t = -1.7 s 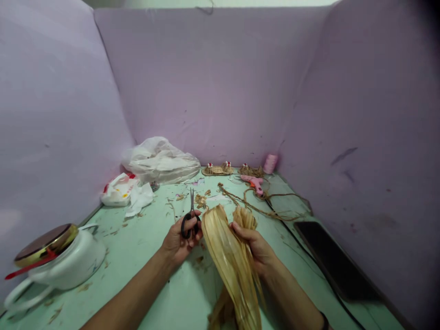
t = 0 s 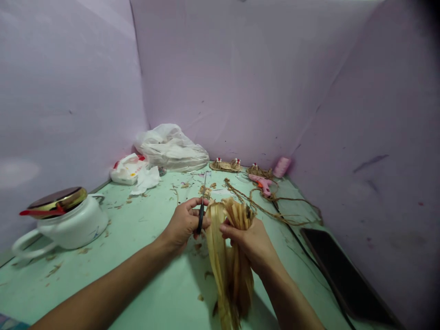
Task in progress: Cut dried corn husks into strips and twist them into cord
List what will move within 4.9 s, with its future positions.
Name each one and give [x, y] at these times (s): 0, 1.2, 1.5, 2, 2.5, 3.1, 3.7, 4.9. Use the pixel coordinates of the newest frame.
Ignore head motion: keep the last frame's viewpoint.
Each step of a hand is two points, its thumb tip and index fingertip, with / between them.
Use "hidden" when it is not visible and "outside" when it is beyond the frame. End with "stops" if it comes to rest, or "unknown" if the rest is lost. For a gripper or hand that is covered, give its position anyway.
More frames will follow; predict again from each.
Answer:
black-handled scissors: [202, 205] [199, 201] [204, 207] [207, 212] [205, 210] [216, 224] [205, 208] [181, 189]
bundle of dried corn husks: [241, 257] [251, 258] [242, 264] [237, 266] [235, 258] [236, 249] [240, 266] [238, 278]
wide dried corn husk: [219, 255] [225, 252] [221, 260] [219, 264] [214, 253] [223, 253] [227, 269] [210, 238]
left hand: [212, 222]/[208, 206] [206, 219]/[203, 203] [216, 223]/[210, 208] [221, 223]/[211, 212] [219, 229]/[210, 211] [225, 241]/[220, 226] [218, 222]/[211, 207] [197, 197]/[184, 185]
right hand: [220, 228]/[224, 225] [235, 219]/[235, 217] [226, 229]/[217, 214] [218, 239]/[216, 221] [229, 220]/[228, 219] [235, 217]/[234, 213] [225, 232]/[223, 228] [218, 262]/[214, 246]

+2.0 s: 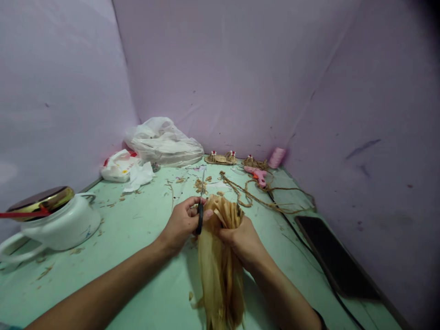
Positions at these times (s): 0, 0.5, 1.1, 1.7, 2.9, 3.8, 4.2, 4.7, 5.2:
black-handled scissors: [201, 205] [199, 204] [211, 216] [200, 202] [172, 183] [187, 200] [200, 213] [203, 218] [203, 220]
bundle of dried corn husks: [232, 257] [230, 249] [231, 240] [235, 257] [233, 268] [229, 254] [254, 241] [242, 245] [244, 246]
wide dried corn husk: [212, 257] [207, 246] [214, 245] [218, 261] [202, 232] [210, 219] [242, 198] [228, 204] [229, 207]
left hand: [215, 216]/[206, 205] [213, 221]/[205, 204] [220, 233]/[215, 219] [213, 215]/[205, 201] [190, 191]/[177, 179] [206, 207]/[192, 197] [208, 221]/[211, 216] [205, 235]/[213, 230] [204, 236]/[217, 225]
right hand: [213, 231]/[211, 214] [223, 213]/[223, 212] [230, 209]/[228, 205] [219, 224]/[217, 221] [214, 254]/[209, 239] [210, 223]/[215, 222] [246, 201]/[252, 201] [231, 209]/[239, 211] [232, 210]/[240, 213]

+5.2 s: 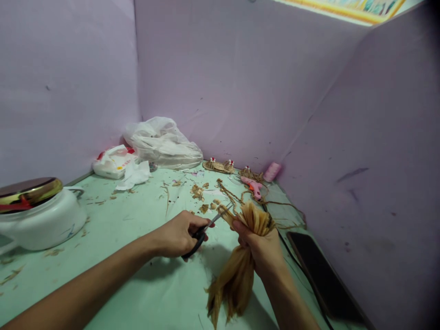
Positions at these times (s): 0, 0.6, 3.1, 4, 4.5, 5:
black-handled scissors: [205, 229] [205, 230] [129, 179] stops
bundle of dried corn husks: [242, 260] [244, 263] [309, 267] [301, 236] hidden hidden
corn husk scraps: [200, 193] [200, 193] [200, 193] [162, 201] [123, 201] [123, 201]
left hand: [202, 247]/[216, 235] [204, 252]/[217, 233] [235, 320]/[267, 306] [214, 186]/[204, 181] [206, 180]/[204, 179] [178, 190]/[169, 185]
right hand: [233, 221]/[239, 225] [233, 224]/[235, 225] [336, 221]/[331, 222] [297, 213]/[299, 221] unknown

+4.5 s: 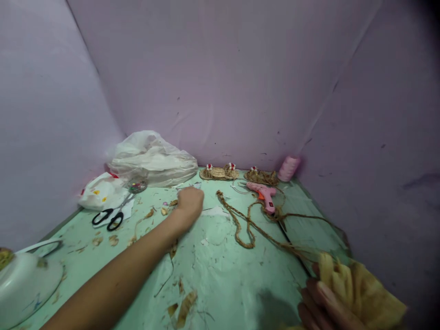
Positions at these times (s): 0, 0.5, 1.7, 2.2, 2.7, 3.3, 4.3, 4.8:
bundle of dried corn husks: hidden hidden outside outside [173, 270] [171, 268] [165, 262] [164, 259]
left hand: [198, 199]/[198, 196] [161, 224]/[154, 216] [182, 302]/[184, 289] [143, 277]/[148, 267] [190, 261]/[201, 245] [188, 258]/[194, 240] [181, 240]/[180, 231] [180, 235]/[177, 231]

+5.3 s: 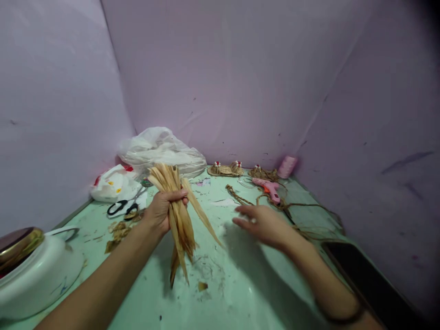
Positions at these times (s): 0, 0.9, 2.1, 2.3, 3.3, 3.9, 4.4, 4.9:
bundle of dried corn husks: [198, 242] [204, 253] stops
narrow corn husk strips: [216, 235] [226, 258] [228, 264] [227, 264] [229, 264] [230, 266] [234, 258] [229, 265]
right hand: [242, 216]/[241, 229] [225, 228]/[228, 233] [224, 238]/[228, 241] [221, 234]/[224, 235] [219, 233]/[223, 239] [222, 231]/[223, 237] [221, 235]/[220, 241] [221, 232]/[225, 238]

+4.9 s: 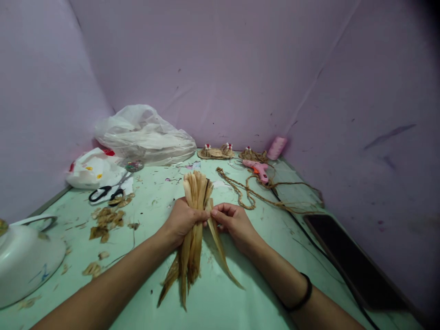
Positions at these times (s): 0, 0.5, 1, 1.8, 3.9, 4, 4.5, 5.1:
narrow corn husk strips: [217, 240] [264, 194] [216, 239] [233, 225] [236, 214] [221, 226] [233, 223] [234, 223]
left hand: [212, 216]/[209, 212] [206, 212]/[200, 208] [215, 213]/[208, 209] [207, 209]/[210, 204] unknown
right hand: [210, 211]/[213, 217] [267, 174]/[266, 174] [214, 206]/[219, 207] [216, 198]/[222, 206] [236, 195]/[236, 191] [213, 207]/[211, 207] [216, 198]/[221, 204] [221, 197]/[224, 204]

